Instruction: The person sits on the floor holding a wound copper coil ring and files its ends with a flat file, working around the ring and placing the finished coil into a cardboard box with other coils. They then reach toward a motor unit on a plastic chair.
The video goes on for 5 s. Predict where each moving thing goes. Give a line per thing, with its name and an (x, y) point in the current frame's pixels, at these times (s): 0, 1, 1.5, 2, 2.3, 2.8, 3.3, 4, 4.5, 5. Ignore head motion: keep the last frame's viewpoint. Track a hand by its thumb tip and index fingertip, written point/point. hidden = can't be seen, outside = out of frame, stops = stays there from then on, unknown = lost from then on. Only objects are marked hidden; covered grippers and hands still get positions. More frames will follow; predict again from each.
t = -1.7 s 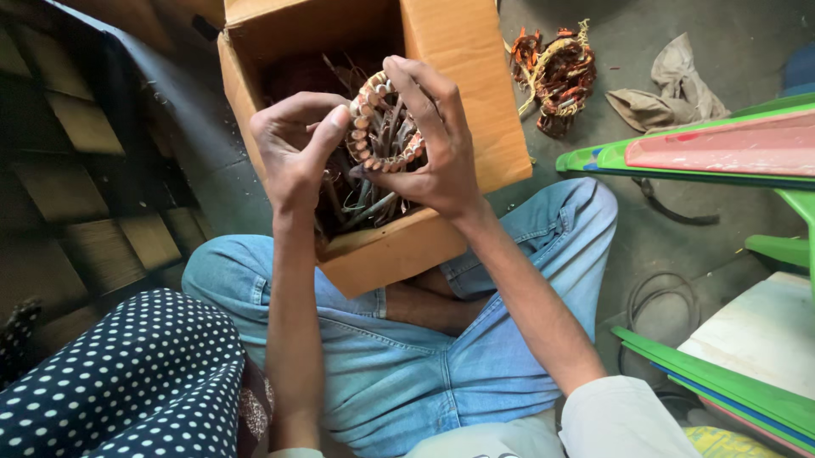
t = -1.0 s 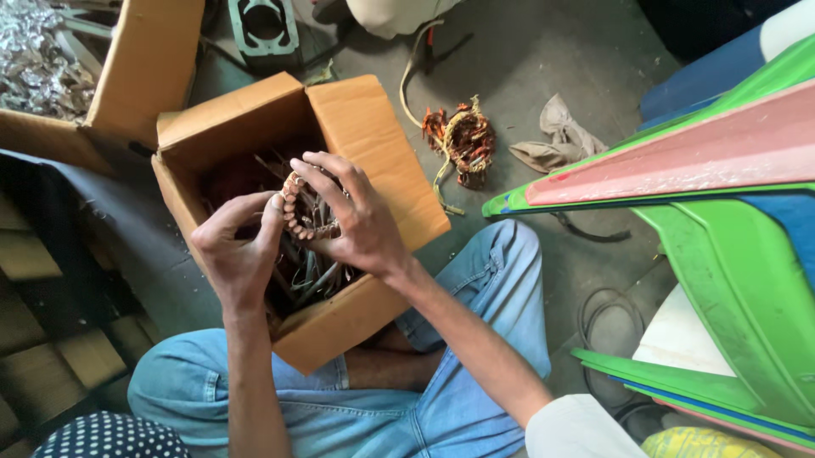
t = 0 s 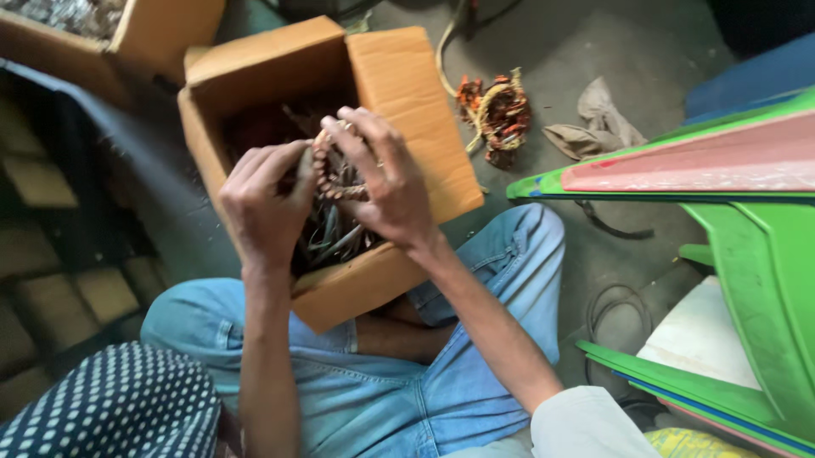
copper coil ring laced with white thread: (346, 162) (350, 165) (322, 149) (324, 149) (332, 158) (334, 171) (289, 171) (356, 211) (365, 219) (371, 223)
left hand: (308, 154)/(303, 146) (327, 167)/(321, 153) (334, 176)/(322, 155) (343, 175)/(332, 158) (342, 178)/(333, 161) (329, 172)/(325, 159) (328, 189)/(280, 107) (304, 192)/(367, 162) (317, 204)/(378, 158) (337, 220)/(386, 167)
right hand: (330, 186)/(328, 122) (325, 187)/(353, 106) (347, 175)/(343, 118) (352, 157)/(343, 135) (354, 161)/(353, 144) (348, 171)/(347, 157) (337, 189)/(325, 181) unknown

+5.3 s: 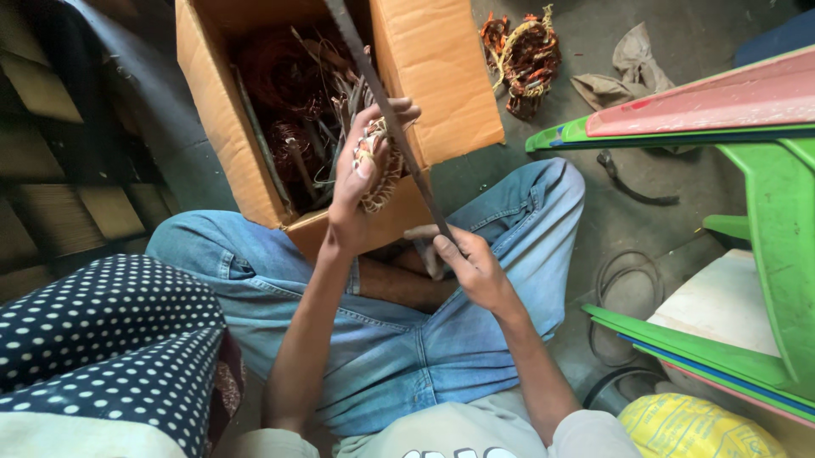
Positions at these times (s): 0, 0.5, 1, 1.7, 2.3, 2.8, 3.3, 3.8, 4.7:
copper coil ring laced with white thread: (378, 164) (359, 191) (350, 201) (342, 208) (321, 215) (325, 211) stops
long flat dark metal file blade: (387, 114) (366, 129) (318, 137) (316, 161) (368, 156) (335, 165) (336, 177) (327, 176) (357, 198)
left hand: (366, 164)/(394, 103) (410, 206)/(350, 133) (387, 205)/(350, 149) (399, 230)/(336, 150) (368, 237)/(291, 170) (363, 235)/(306, 173) (353, 234)/(298, 178) (351, 232)/(296, 176) (355, 231)/(301, 181)
right hand: (437, 240)/(412, 230) (423, 247)/(416, 260) (402, 249)/(402, 258) (415, 262)/(415, 282) (421, 246)/(412, 259) (401, 239)/(398, 239) (401, 246)/(406, 252) (402, 255)/(408, 262) (440, 278)/(441, 280)

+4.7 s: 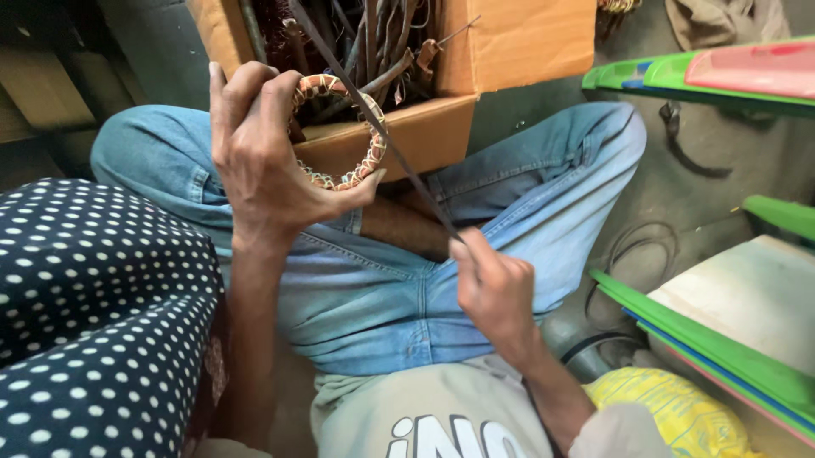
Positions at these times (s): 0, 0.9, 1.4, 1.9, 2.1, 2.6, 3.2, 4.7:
long flat dark metal file blade: (371, 117) (367, 98) (397, 101) (357, 81) (390, 150) (355, 75) stops
right hand: (455, 230)/(455, 232) (417, 190)/(425, 190) (426, 176)/(422, 183) (401, 161)/(405, 163) (438, 225)/(436, 216) (406, 142)/(398, 144) (393, 141)/(392, 140) (392, 132)/(394, 134)

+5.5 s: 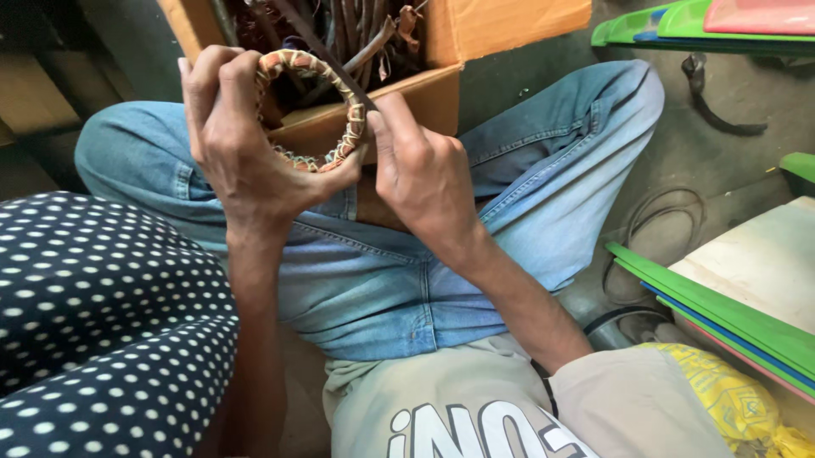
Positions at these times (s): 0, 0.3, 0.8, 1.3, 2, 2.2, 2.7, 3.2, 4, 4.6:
long flat dark metal file blade: (318, 48) (360, 91) (344, 44) (333, 45) (377, 101) (410, 85) (348, 55) (345, 52) (377, 90) (369, 68)
left hand: (346, 135)/(270, 69) (347, 136)/(269, 59) (347, 129)/(269, 63) (354, 127)/(276, 65) (352, 133)/(280, 61) (346, 129)/(269, 58) (353, 124)/(275, 57) (359, 122)/(275, 58) (347, 122)/(280, 51) (352, 113)/(271, 50)
right hand: (375, 118)/(375, 109) (425, 177)/(424, 167) (392, 110)/(389, 108) (378, 105)/(380, 99) (448, 185)/(445, 175) (457, 170)/(453, 173) (380, 113)/(383, 103) (381, 116)/(386, 110) (420, 176)/(415, 149) (410, 140)/(413, 145)

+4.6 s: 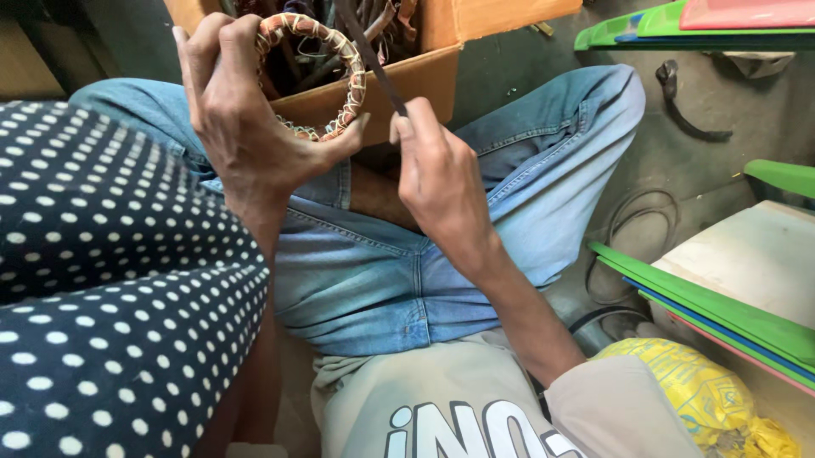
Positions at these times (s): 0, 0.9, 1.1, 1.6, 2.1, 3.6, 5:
copper coil ring laced with white thread: (308, 79) (314, 83) (314, 83) (312, 75) (325, 82) (324, 100) (360, 195)
long flat dark metal file blade: (367, 53) (354, 47) (354, 46) (362, 52) (367, 50) (364, 64) (472, 134)
left hand: (349, 98)/(271, 27) (360, 106)/(275, 32) (353, 101)/(279, 32) (350, 105)/(281, 29) (352, 111)/(290, 43) (348, 120)/(283, 47) (416, 224)/(328, 148)
right hand: (406, 126)/(407, 132) (395, 123)/(400, 125) (398, 125)/(406, 125) (400, 130)/(405, 113) (416, 128)/(420, 110) (430, 167)/(427, 136) (498, 184)/(508, 149)

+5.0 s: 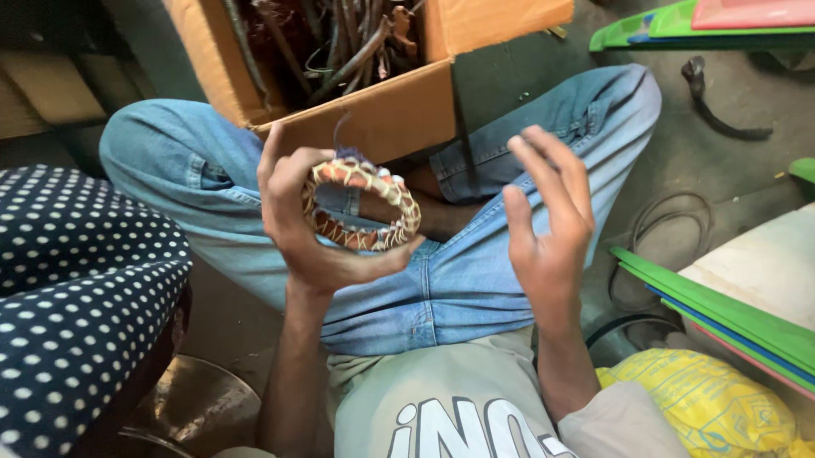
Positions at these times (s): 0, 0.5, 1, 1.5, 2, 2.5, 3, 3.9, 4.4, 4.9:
copper coil ring laced with white thread: (360, 205) (383, 249) (389, 254) (393, 256) (403, 256) (392, 258) (401, 278) (380, 256) (400, 263) (402, 279)
left hand: (416, 232)/(328, 161) (435, 263)/(350, 219) (428, 247)/(360, 232) (423, 244)/(423, 252) (431, 244)/(400, 245) (447, 257)/(350, 238) (430, 276)/(356, 277) (442, 279)/(340, 226) (424, 254)/(385, 208) (421, 262)/(401, 238)
right hand: (500, 191)/(510, 156) (448, 235)/(448, 214) (455, 234)/(454, 218) (450, 232)/(451, 215) (464, 221)/(461, 210) (449, 258)/(448, 229) (455, 270)/(445, 235) (452, 269)/(441, 233) (461, 281)/(453, 236) (451, 286)/(446, 249)

